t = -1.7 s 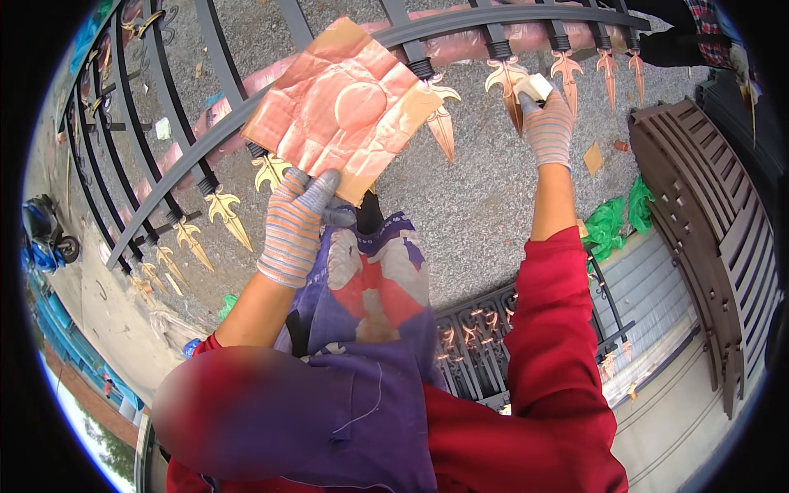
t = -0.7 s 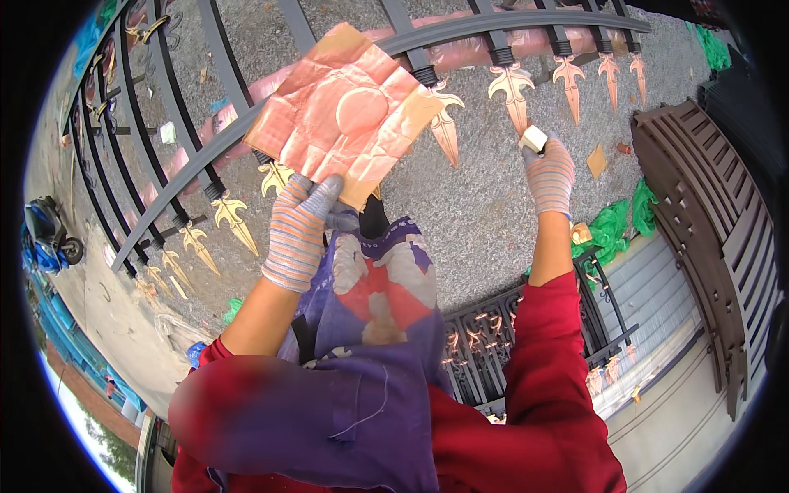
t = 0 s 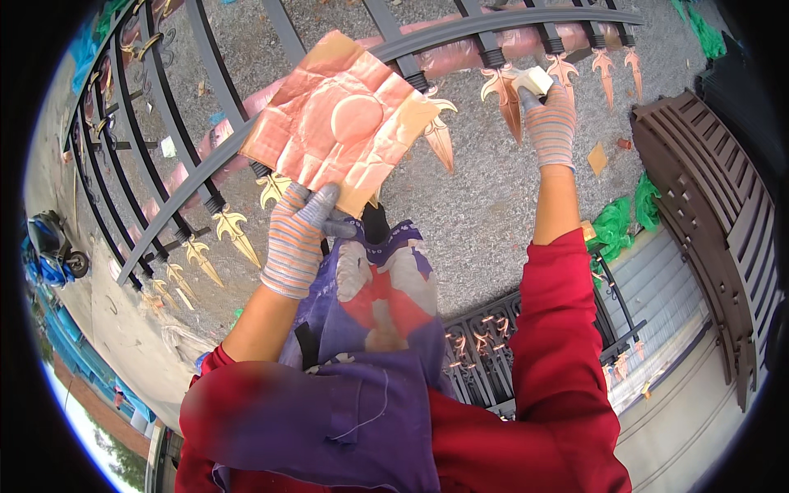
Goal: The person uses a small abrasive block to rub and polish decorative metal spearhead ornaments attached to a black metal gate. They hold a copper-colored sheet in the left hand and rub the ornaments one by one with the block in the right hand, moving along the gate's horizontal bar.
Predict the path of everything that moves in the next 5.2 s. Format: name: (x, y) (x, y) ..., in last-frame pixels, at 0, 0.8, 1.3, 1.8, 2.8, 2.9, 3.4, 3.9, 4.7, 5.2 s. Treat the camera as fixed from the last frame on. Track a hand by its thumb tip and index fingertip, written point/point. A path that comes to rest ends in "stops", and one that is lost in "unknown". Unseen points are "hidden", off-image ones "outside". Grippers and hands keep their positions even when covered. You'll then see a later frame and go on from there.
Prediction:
copper-colored cardboard sheet: (340, 123) (335, 122) (337, 123) (345, 118) (338, 115) (340, 113) (327, 118) (251, 191) (227, 268) (240, 226)
small pale sponge block: (534, 81) (494, 106) (519, 100) (499, 93) (533, 128) (570, 120) (572, 169) (469, 216) (263, 313) (397, 212)
left hand: (330, 186)/(335, 183) (328, 186)/(334, 180) (327, 185)/(332, 184) (333, 182)/(337, 178) (327, 182)/(331, 174) (330, 182)/(332, 172) (320, 191)/(322, 170) (257, 258)/(265, 240) (242, 313)/(247, 300) (248, 280)/(255, 263)
right hand: (523, 97)/(538, 91) (492, 112)/(502, 102) (501, 105)/(517, 106) (492, 103)/(510, 100) (526, 127)/(537, 128) (554, 117)/(562, 121) (560, 167)/(569, 170) (444, 224)/(463, 209) (270, 316)/(251, 301) (383, 219)/(392, 198)

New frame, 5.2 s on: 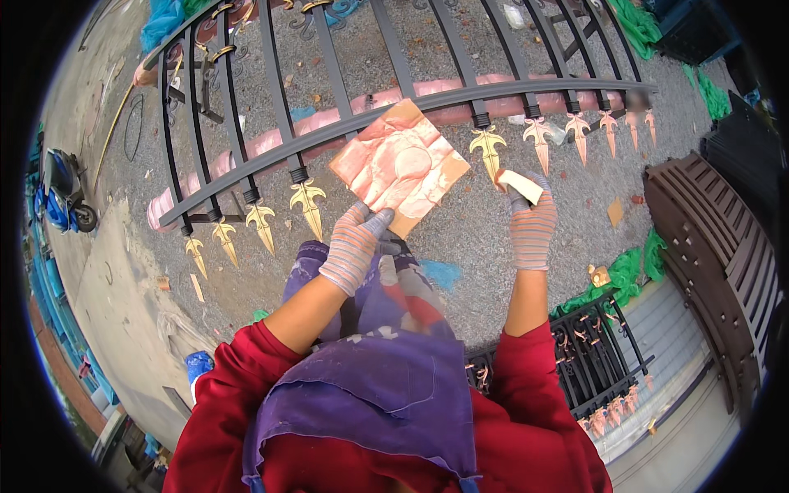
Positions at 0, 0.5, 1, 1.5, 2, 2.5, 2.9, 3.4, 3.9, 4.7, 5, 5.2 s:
copper-colored cardboard sheet: (399, 166) (385, 154) (367, 136) (362, 130) (361, 131) (363, 133) (366, 134) (367, 135) (369, 137) (388, 142) (412, 150) (425, 152)
small pale sponge block: (520, 186) (485, 162) (503, 152) (505, 156) (491, 149) (513, 147) (511, 146) (529, 156) (510, 170) (506, 190) (512, 185) (479, 192)
left hand: (392, 214)/(393, 206) (378, 197)/(377, 197) (355, 178)/(356, 169) (352, 171)/(354, 162) (350, 174)/(353, 165) (351, 175)/(354, 168) (355, 176)/(358, 170) (355, 178)/(357, 174) (357, 179)/(359, 174) (372, 185)/(373, 185) (396, 187)/(397, 182) (410, 190)/(410, 191)
right hand: (511, 190)/(517, 177) (488, 165)/(488, 148) (493, 162)/(502, 161) (502, 161)/(505, 144) (498, 156)/(498, 141) (520, 151)/(517, 134) (523, 156)/(520, 139) (517, 157)/(528, 151) (504, 174)/(515, 171) (500, 191)/(513, 191) (495, 183)/(506, 177) (470, 199)/(480, 188)

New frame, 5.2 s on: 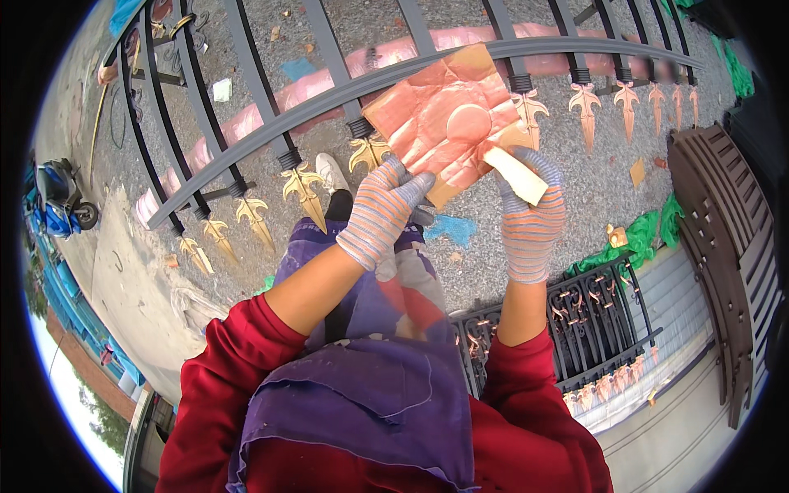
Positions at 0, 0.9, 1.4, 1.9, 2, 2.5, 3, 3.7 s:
copper-colored cardboard sheet: (449, 126) (432, 129) (423, 122) (420, 118) (417, 116) (411, 117) (404, 118) (396, 113)
small pale sponge block: (515, 175) (565, 154) (550, 134) (553, 123) (547, 142) (547, 155) (544, 146) (520, 136)
left hand: (431, 178)/(429, 176) (417, 182)/(411, 186) (408, 176)/(405, 172) (400, 172)/(399, 169) (396, 172)/(395, 171) (389, 174)/(390, 172) (385, 175)/(386, 171) (377, 171)/(378, 167)
right hand: (504, 183)/(516, 169) (549, 154)/(562, 155) (535, 142)/(550, 142) (541, 138)/(554, 138) (539, 150)/(551, 150) (538, 160)/(549, 159) (532, 145)/(546, 142) (512, 139)/(529, 131)

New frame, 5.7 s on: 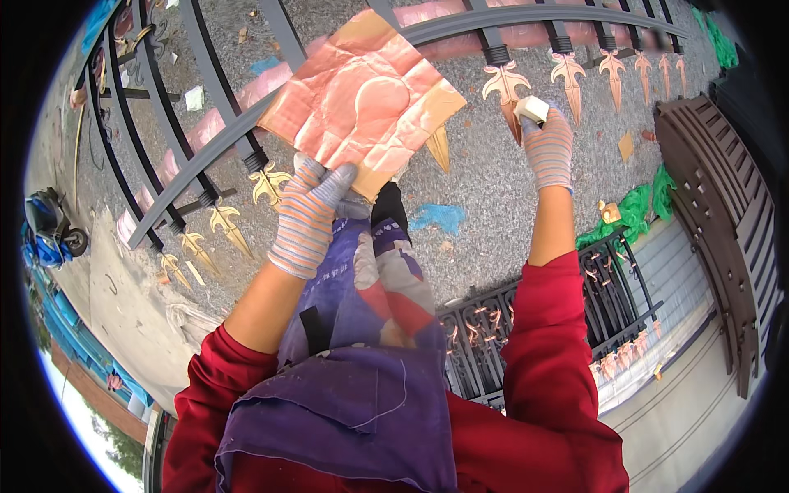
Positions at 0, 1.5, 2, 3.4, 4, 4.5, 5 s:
copper-colored cardboard sheet: (362, 105) (354, 109) (357, 106) (346, 99) (307, 157) (230, 286) (217, 329)
small pale sponge block: (533, 110) (546, 127) (547, 134) (555, 87) (525, 210) (303, 332) (305, 354)
left hand: (347, 167)/(350, 164) (343, 168)/(347, 166) (344, 167)/(348, 167) (335, 167)/(338, 154) (296, 225)/(303, 210) (244, 330)/(253, 307) (185, 337)/(208, 309)
right hand: (522, 113)/(535, 108) (530, 137)/(544, 138) (531, 134)/(543, 134) (537, 87)/(548, 84) (500, 216)/(508, 197) (286, 352)/(295, 312) (290, 377)/(309, 335)

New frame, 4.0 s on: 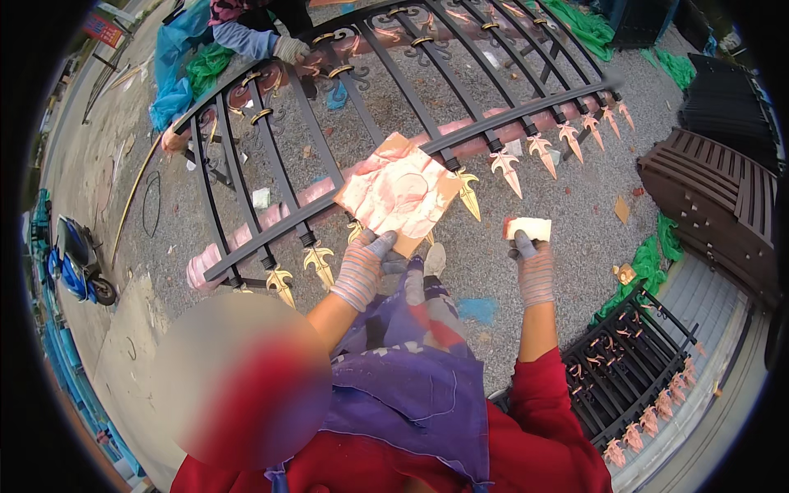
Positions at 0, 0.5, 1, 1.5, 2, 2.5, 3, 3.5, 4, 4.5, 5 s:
copper-colored cardboard sheet: (398, 194) (347, 253) (332, 275) (368, 234) (375, 221) (360, 226) (333, 237) (331, 236) (331, 235) (335, 228) (339, 225)
small pale sponge block: (529, 229) (393, 295) (397, 298) (402, 253) (404, 250) (469, 232) (445, 205) (468, 201) (476, 182) (491, 179) (474, 184)
left hand: (389, 234)/(391, 231) (341, 300)/(348, 291) (292, 290)/(314, 282) (334, 263)/(348, 254) (345, 249)/(355, 240) (325, 250)/(332, 244) (306, 259)/(312, 254) (303, 261)/(309, 257) (302, 259)/(308, 259) (305, 256)/(311, 252) (308, 250)/(315, 247)
right hand: (513, 235)/(517, 227) (375, 315)/(384, 291) (381, 322)/(395, 301) (402, 259)/(398, 237) (409, 248)/(404, 230) (460, 240)/(466, 222) (460, 208)/(456, 194) (467, 207)/(464, 193) (472, 192)/(473, 179) (488, 186)/(486, 172) (476, 186)/(472, 173)

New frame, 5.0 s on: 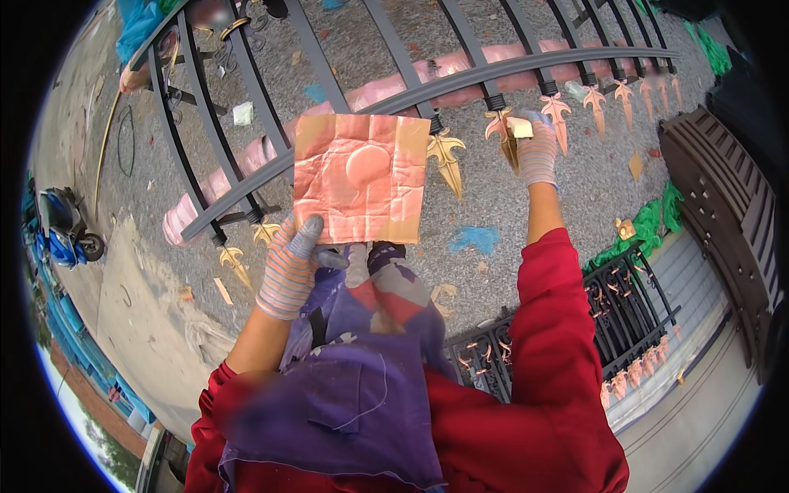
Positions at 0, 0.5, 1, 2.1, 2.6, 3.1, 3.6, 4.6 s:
copper-colored cardboard sheet: (360, 179) (350, 181) (349, 179) (348, 180) (363, 178) (368, 178) (374, 176) (376, 179)
small pale sponge block: (520, 127) (517, 120) (525, 122) (523, 129) (519, 122) (525, 160) (528, 165) (539, 156)
right hand: (522, 128)/(520, 114) (528, 123)/(519, 106) (527, 126)/(520, 109) (518, 132)/(521, 119) (515, 129)/(519, 116) (519, 163)/(531, 160) (520, 172)/(531, 168) (527, 161)/(539, 158)

